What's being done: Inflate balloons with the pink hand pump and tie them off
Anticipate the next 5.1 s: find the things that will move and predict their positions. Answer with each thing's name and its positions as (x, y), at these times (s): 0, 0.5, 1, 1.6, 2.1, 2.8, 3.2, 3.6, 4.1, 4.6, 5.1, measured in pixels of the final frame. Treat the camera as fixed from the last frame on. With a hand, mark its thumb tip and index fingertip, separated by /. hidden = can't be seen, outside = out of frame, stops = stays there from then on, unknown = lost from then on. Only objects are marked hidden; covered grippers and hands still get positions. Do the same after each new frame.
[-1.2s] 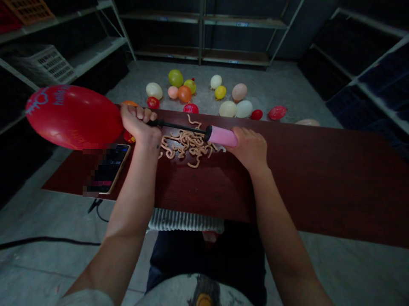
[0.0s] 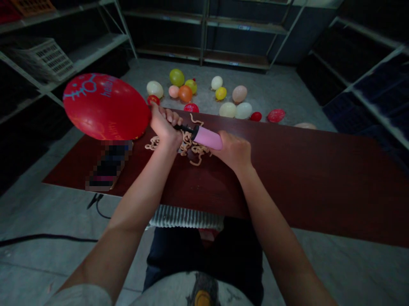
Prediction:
red Hello Kitty balloon: (106, 107) (77, 106) (98, 108) (108, 101) (80, 108) (96, 104) (102, 100) (94, 103) (71, 111) (99, 105) (102, 98)
pink hand pump: (206, 138) (218, 135) (212, 140) (205, 137) (217, 135) (213, 141) (205, 139) (211, 137) (220, 136) (210, 141) (206, 138)
left hand: (154, 100)/(162, 117) (128, 99)/(137, 112) (138, 94)/(153, 115) (153, 94)/(165, 117) (131, 98)/(142, 112) (144, 96)/(155, 115) (149, 95)/(168, 117) (144, 98)/(154, 114) (122, 99)/(135, 111) (143, 95)/(158, 115) (155, 94)/(165, 117)
right hand: (210, 145)/(219, 138) (224, 141)/(232, 135) (216, 150)/(225, 142) (207, 146)/(216, 137) (223, 141)/(230, 135) (216, 149)/(224, 142) (207, 149)/(215, 138) (216, 144)/(223, 136) (225, 142)/(234, 136) (214, 150)/(222, 141) (208, 146)/(217, 137)

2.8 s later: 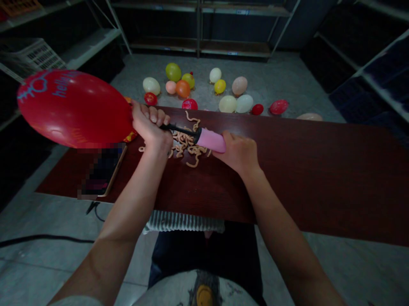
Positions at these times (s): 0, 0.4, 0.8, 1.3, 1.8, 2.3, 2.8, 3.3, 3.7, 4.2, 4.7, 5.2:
red Hello Kitty balloon: (76, 109) (82, 104) (76, 108) (52, 118) (79, 110) (81, 102) (65, 115) (56, 120) (82, 110) (81, 102) (64, 116) (67, 121)
pink hand pump: (210, 140) (201, 139) (208, 136) (218, 135) (207, 140) (202, 137) (213, 134) (216, 137) (206, 141) (203, 138) (212, 133) (214, 137)
left hand: (132, 96)/(145, 117) (135, 95)/(159, 118) (132, 98)/(144, 115) (108, 101)/(124, 113) (130, 95)/(147, 116) (142, 93)/(155, 118) (120, 90)/(137, 115) (116, 98)/(130, 114) (136, 97)/(153, 118) (142, 87)/(157, 120) (118, 94)/(137, 115) (123, 101)/(135, 115)
right hand: (214, 149)/(223, 140) (204, 148)/(213, 136) (213, 143)/(221, 134) (223, 140)/(232, 133) (212, 149)/(220, 139) (205, 146)/(214, 136) (220, 140)/(228, 132) (222, 144)/(230, 137) (210, 150)/(218, 139) (205, 146)/(214, 135) (219, 139)/(227, 131) (220, 145)/(228, 138)

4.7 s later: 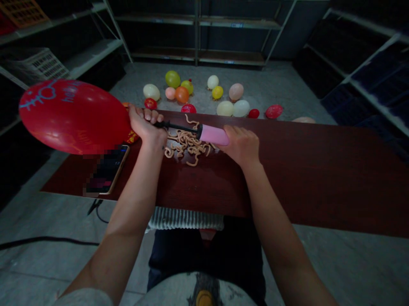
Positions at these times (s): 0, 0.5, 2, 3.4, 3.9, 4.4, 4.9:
red Hello Kitty balloon: (75, 117) (78, 122) (85, 124) (82, 115) (77, 119) (101, 106) (79, 113)
pink hand pump: (211, 134) (212, 138) (209, 136) (210, 137) (222, 136) (205, 141) (206, 138)
left hand: (124, 98)/(141, 117) (129, 104)/(139, 117) (117, 101)/(137, 117) (141, 104)/(147, 119) (131, 103)/(142, 117) (159, 107)/(168, 126) (143, 105)/(150, 120)
right hand: (217, 140)/(225, 133) (218, 146)/(226, 139) (213, 143)/(222, 136) (214, 143)/(222, 135) (227, 144)/(233, 136) (207, 151)/(214, 140) (208, 146)/(217, 136)

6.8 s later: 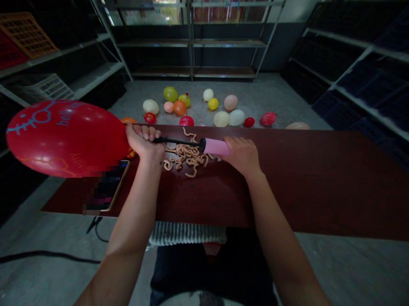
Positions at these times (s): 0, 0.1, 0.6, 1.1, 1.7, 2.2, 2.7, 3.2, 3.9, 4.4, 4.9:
red Hello Kitty balloon: (68, 139) (65, 140) (79, 134) (99, 127) (74, 136) (70, 135) (102, 125) (80, 132) (67, 140) (93, 124) (69, 128)
pink hand pump: (214, 146) (217, 146) (210, 151) (202, 154) (216, 147) (215, 150) (204, 155) (202, 150) (215, 149) (202, 155) (203, 150)
left hand: (131, 122)/(139, 135) (128, 122)/(136, 135) (137, 119)/(145, 136) (158, 123)/(166, 141) (136, 121)/(143, 136) (135, 120)/(143, 136) (162, 123)/(169, 141) (147, 118)/(156, 138) (123, 118)/(135, 135) (155, 121)/(163, 142) (145, 119)/(153, 138)
right hand: (218, 152)/(224, 144) (220, 151)/(227, 144) (214, 159)/(221, 152) (203, 162)/(211, 151) (220, 153)/(226, 145) (221, 157)/(226, 151) (208, 163)/(214, 153) (205, 157)/(212, 148) (220, 156)/(226, 149) (208, 163)/(213, 155) (207, 157)/(214, 148)

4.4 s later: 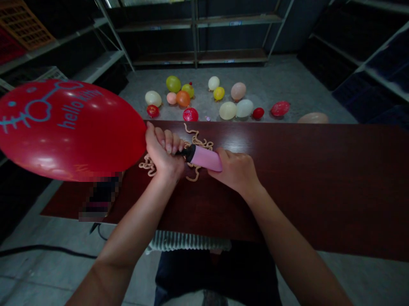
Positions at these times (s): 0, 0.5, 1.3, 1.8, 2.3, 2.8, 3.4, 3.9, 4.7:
red Hello Kitty balloon: (72, 130) (45, 136) (60, 143) (71, 130) (48, 137) (61, 144) (62, 125) (56, 130) (55, 144)
pink hand pump: (204, 158) (205, 153) (217, 153) (208, 156) (214, 148) (224, 147) (204, 157) (207, 151) (217, 153)
left hand: (149, 121)/(159, 146) (138, 119)/(147, 141) (137, 121)/(148, 141) (152, 122)/(163, 145) (129, 120)/(141, 138) (124, 123)/(133, 138) (150, 122)/(162, 145) (135, 115)/(151, 139) (131, 121)/(138, 139)
right hand: (211, 166)/(217, 156) (210, 158)/(218, 148) (226, 161)/(232, 152) (210, 163)/(219, 153) (220, 153)/(228, 144) (232, 152)/(238, 143) (209, 165)/(216, 154) (213, 157)/(220, 149) (226, 160)/(232, 152)

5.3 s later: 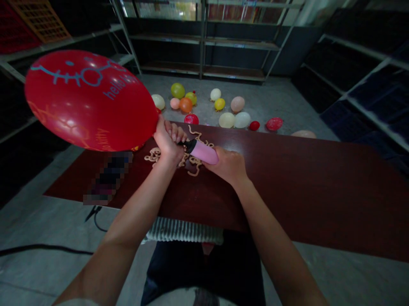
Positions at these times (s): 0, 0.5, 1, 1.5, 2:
red Hello Kitty balloon: (91, 101) (55, 102) (77, 102) (137, 59) outside
pink hand pump: (203, 152) (216, 150) (206, 152) (213, 143) (211, 148)
left hand: (162, 115)/(167, 134) (134, 110)/(141, 127) (144, 108)/(152, 127) (189, 97)/(191, 111) (162, 41)/(167, 59)
right hand: (203, 160)/(214, 153) (218, 158)/(226, 151) (209, 162)/(216, 153) (210, 152)/(219, 149) (204, 158)/(214, 151)

